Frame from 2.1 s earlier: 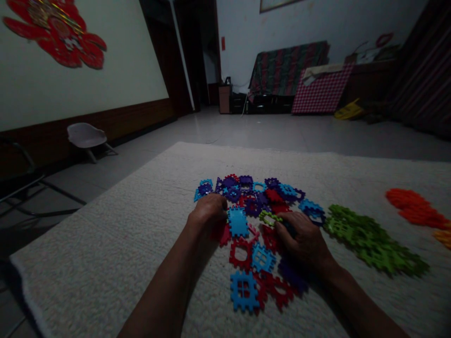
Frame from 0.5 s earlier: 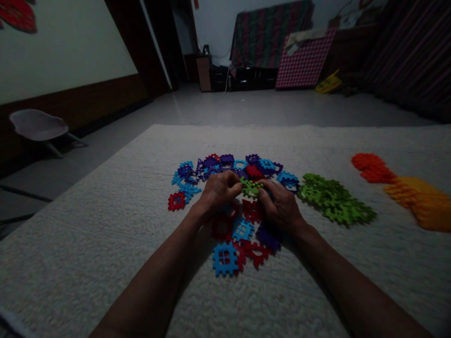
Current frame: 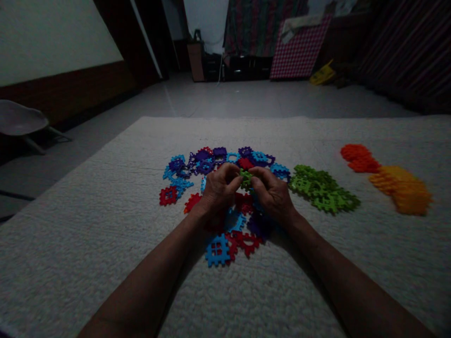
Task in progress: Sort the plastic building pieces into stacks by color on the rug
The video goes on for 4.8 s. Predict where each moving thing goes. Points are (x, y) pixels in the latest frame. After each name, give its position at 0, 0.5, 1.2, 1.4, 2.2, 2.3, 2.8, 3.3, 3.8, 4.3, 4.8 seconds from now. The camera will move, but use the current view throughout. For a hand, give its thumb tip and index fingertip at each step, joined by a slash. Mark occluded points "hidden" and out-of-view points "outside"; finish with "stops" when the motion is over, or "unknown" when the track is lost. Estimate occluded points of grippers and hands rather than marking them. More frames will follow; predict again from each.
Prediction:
green plastic piece: (246, 181) (272, 170) (275, 172) (278, 170) hidden hidden hidden hidden hidden hidden hidden
green plastic piece: (245, 176) (270, 166) (275, 167) (278, 166) hidden hidden hidden hidden hidden hidden hidden
pile of green plastic pieces: (323, 189) (323, 189) (323, 189) (323, 189) (323, 189) (323, 189) (323, 189) (323, 189) (323, 189) (331, 185) (320, 187)
light blue arch-window piece: hidden (277, 221) (253, 211) stops
left hand: (240, 177)/(240, 174) (254, 189)/(255, 178) (263, 214)/(267, 203) (284, 238)/(286, 222) (273, 220)/(283, 205) (276, 198)/(284, 184) (273, 178)/(273, 179) (284, 190)/(289, 181) (285, 179)/(290, 170) (290, 159)/(290, 152) (305, 172)/(305, 172)
right hand: (253, 178)/(248, 174) (276, 170)/(273, 161) (283, 169)/(281, 161) (288, 170)/(284, 161) (288, 194)/(289, 178) (288, 194)/(289, 179) (292, 192)/(292, 181) (293, 190)/(292, 181) (295, 191)/(291, 179) (297, 190)/(291, 175) (328, 172)/(318, 166)

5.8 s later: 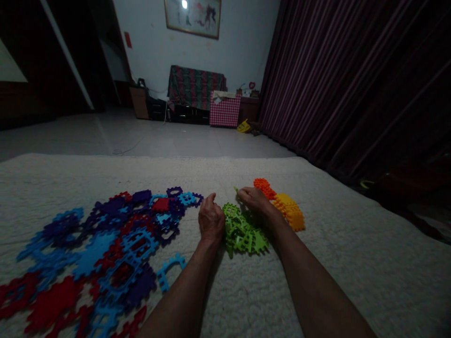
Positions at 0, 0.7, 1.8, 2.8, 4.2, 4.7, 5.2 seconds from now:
green plastic piece: hidden hidden hidden (229, 193) (241, 183) stops
right hand: (239, 194)/(237, 198) (243, 198)/(238, 192) (236, 191)/(241, 187) (236, 190)/(233, 192) (238, 187)/(243, 185) (237, 187)/(243, 183) (250, 220)/(250, 212)

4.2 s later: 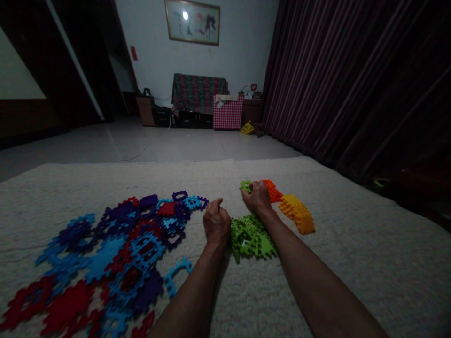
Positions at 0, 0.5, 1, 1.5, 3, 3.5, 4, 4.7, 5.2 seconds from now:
green plastic piece: hidden hidden (257, 221) (259, 208) (247, 188) stops
left hand: (219, 209)/(222, 200) (218, 209)/(222, 200) (219, 210)/(223, 200) (219, 210)/(223, 200) (220, 210)/(224, 200) (220, 211)/(224, 200) (229, 209)/(232, 202) (226, 215)/(232, 206) (208, 224)/(213, 214)
right hand: (243, 190)/(248, 187) (242, 190)/(248, 185) (257, 224)/(256, 215) (257, 207)/(258, 200) (247, 192)/(251, 187) (252, 194)/(252, 192) (257, 205)/(254, 208) stops

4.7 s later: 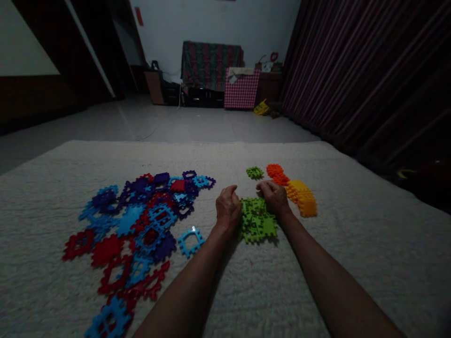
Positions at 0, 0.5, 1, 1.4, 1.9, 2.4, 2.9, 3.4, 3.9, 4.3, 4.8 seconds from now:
green plastic piece: hidden hidden hidden (242, 191) (247, 188) (259, 189) (258, 187) (260, 184) (256, 175) (254, 169) (253, 169)
left hand: (232, 193)/(237, 186) (215, 200)/(220, 192) (238, 197)/(242, 191) (232, 189)/(235, 184) (235, 188)/(236, 178) (238, 199)/(246, 195) (232, 193)/(239, 187) stops
right hand: (260, 183)/(257, 188) (261, 184)/(257, 188) (260, 184)/(257, 189) (261, 186)/(257, 189) (253, 187)/(249, 186) (268, 186)/(261, 184) (250, 190)/(258, 183) (256, 190)/(259, 180) unknown

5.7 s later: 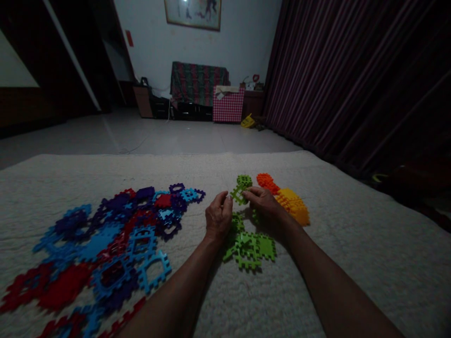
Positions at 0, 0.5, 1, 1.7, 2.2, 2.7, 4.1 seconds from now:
green plastic piece: (239, 195) (227, 200) (232, 202) (250, 198) (248, 191) (246, 184) (244, 186)
right hand: (241, 193)/(244, 201) (251, 182)/(250, 187) (245, 189)/(243, 192) (259, 196)/(254, 192) unknown

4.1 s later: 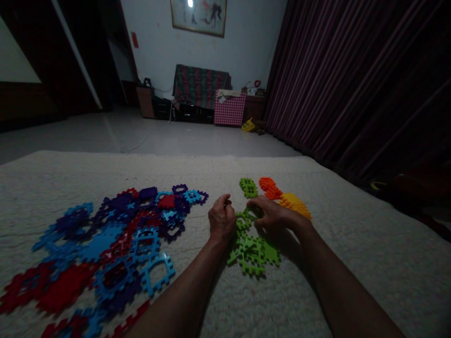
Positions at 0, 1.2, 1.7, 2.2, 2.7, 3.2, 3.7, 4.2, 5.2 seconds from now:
green plastic piece: (249, 214) hidden (252, 191) (252, 193) (253, 194) (253, 194) (253, 194) (253, 194) hidden
green plastic piece: hidden (242, 221) (242, 221) (242, 221) (242, 221) (244, 222) (251, 216) (263, 207) (255, 194)

